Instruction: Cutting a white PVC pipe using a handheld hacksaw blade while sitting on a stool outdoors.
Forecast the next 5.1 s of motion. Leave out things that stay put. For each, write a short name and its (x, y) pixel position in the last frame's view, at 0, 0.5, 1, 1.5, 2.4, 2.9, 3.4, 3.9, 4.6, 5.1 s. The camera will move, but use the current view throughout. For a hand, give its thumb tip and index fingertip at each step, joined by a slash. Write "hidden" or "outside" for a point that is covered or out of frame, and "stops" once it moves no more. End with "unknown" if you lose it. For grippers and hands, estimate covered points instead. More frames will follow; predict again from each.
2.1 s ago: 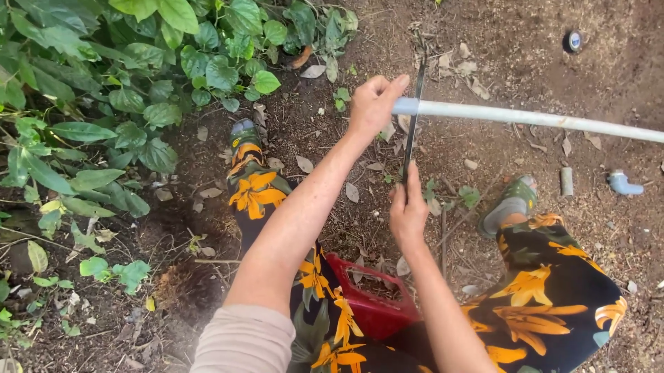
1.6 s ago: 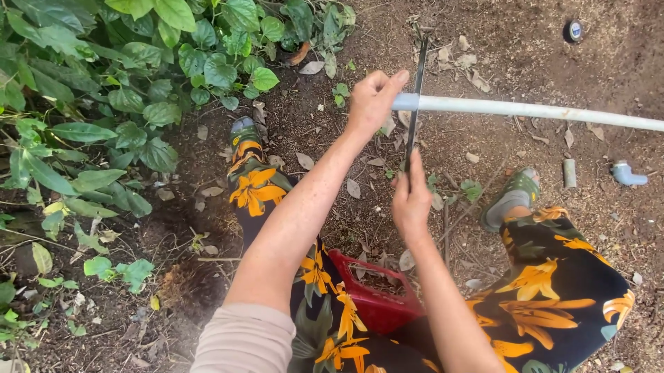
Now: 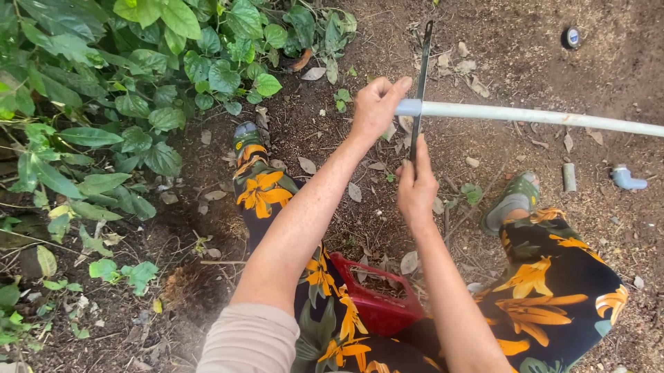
black hacksaw blade: (420, 93) (406, 135) (409, 138) (411, 125) (414, 117) (415, 120) (416, 119) (415, 122) (420, 91) (420, 94)
left hand: (411, 82)/(400, 106) (403, 95)/(396, 110) (410, 92)/(395, 114) (408, 90)/(395, 113) stops
right hand: (403, 164)/(418, 135) (393, 199)/(405, 170) (399, 205)/(419, 174) (398, 192)/(409, 165) (398, 185)/(412, 154) (400, 188)/(412, 159) (402, 186)/(414, 158) (398, 190)/(414, 163) (412, 166)/(423, 134) (409, 168)/(420, 134)

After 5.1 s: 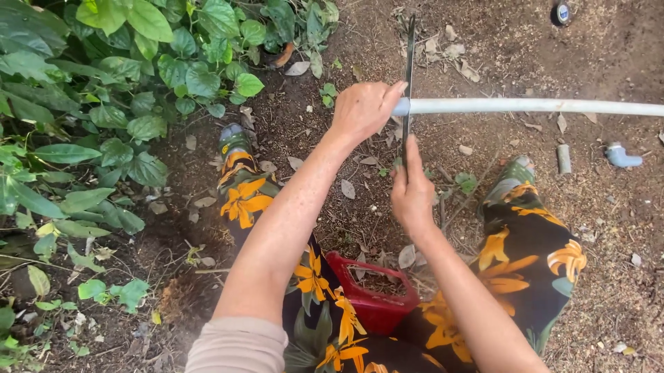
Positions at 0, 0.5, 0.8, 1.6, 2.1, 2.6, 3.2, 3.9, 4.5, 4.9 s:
black hacksaw blade: (408, 91) (408, 98) (406, 95) (402, 130) (403, 121) (401, 120) (404, 94) (404, 127) (407, 96) (405, 96)
right hand: (401, 168)/(410, 133) (402, 176)/(409, 142) (403, 171)/(411, 140) (394, 201)/(404, 171) (394, 195)/(404, 165) (391, 191)/(403, 163) (397, 170)/(407, 137) (392, 196)/(404, 169) (400, 172)/(410, 141) (397, 170)/(407, 136)

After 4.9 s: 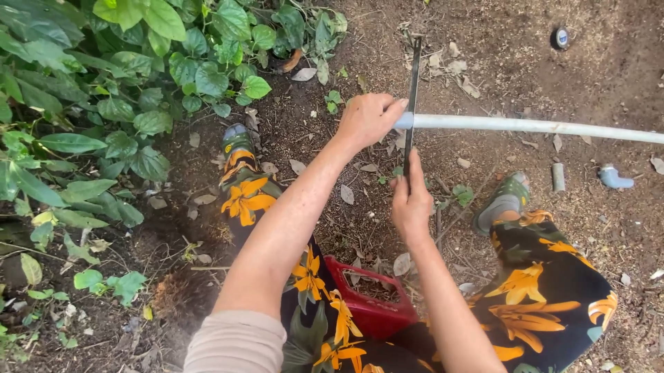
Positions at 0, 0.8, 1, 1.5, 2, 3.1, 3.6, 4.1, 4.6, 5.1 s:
black hacksaw blade: (411, 108) (408, 129) (411, 113) (409, 126) (409, 125) (408, 131) (413, 106) (411, 114) (408, 138) (407, 141)
right hand: (399, 178)/(411, 146) (394, 196)/(407, 170) (398, 182)/(410, 149) (396, 196)/(408, 166) (396, 194)/(407, 166) (395, 200)/(407, 171) (399, 177)/(412, 144) (399, 186)/(410, 156) (394, 205)/(407, 176) (394, 207)/(406, 181)

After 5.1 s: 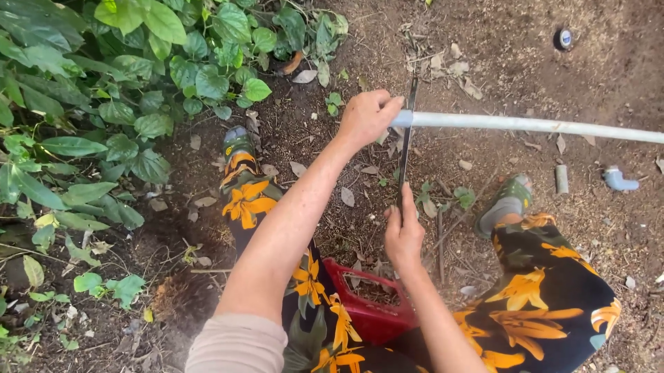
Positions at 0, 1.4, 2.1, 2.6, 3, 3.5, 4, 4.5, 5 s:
black hacksaw blade: (407, 143) (408, 146) (412, 142) (410, 146) (408, 146) (410, 146) (412, 131) (416, 113) (415, 114)
left hand: (401, 102)/(395, 121) (402, 106)/(400, 124) (407, 109)/(402, 123) (405, 108)/(399, 120) (404, 103)/(400, 116) (405, 104)/(401, 114) stops
right hand: (393, 210)/(405, 184) (394, 213)/(406, 185) (398, 209)/(411, 184) (397, 213)/(408, 186) (394, 214)/(407, 187) (398, 215)/(408, 188) (401, 201)/(411, 169) (408, 184)/(418, 152) (407, 187)/(416, 154)

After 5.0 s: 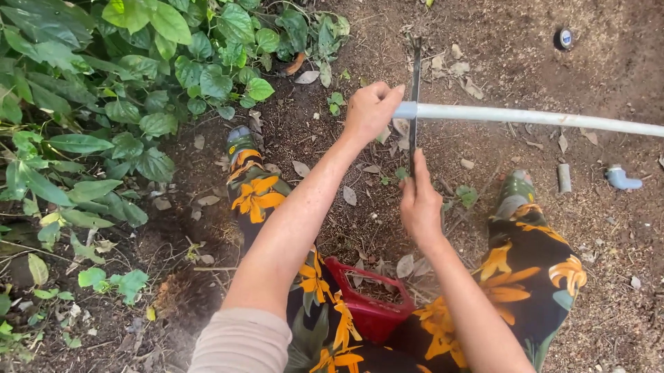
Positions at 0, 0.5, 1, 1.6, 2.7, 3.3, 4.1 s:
black hacksaw blade: (415, 109) (412, 111) (413, 110) (410, 131) (413, 110) (409, 132) (414, 121)
right hand: (408, 181)/(417, 148) (407, 184)/(414, 152) (407, 183)/(415, 149) (400, 201)/(409, 169) (407, 184)/(416, 150) (401, 204)/(409, 171) (405, 192)/(415, 162)

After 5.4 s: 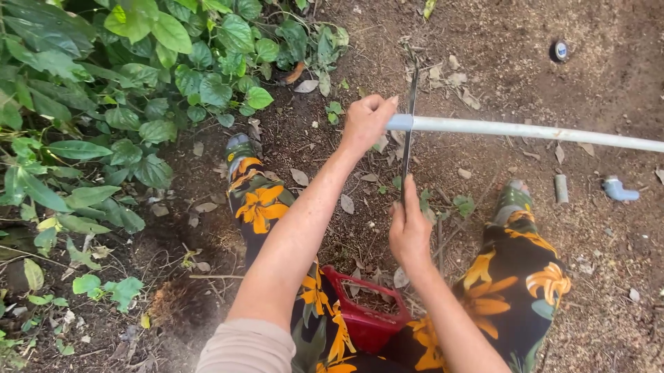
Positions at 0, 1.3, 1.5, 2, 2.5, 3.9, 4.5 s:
black hacksaw blade: (409, 136) (410, 128) (408, 129) (414, 117) (412, 115) (410, 127) (407, 138)
right hand: (398, 206)/(407, 175) (396, 198)/(409, 165) (403, 199)/(411, 165) (409, 190)/(417, 155) (405, 188)/(414, 154) (399, 195)/(410, 163) (397, 205)/(406, 175)

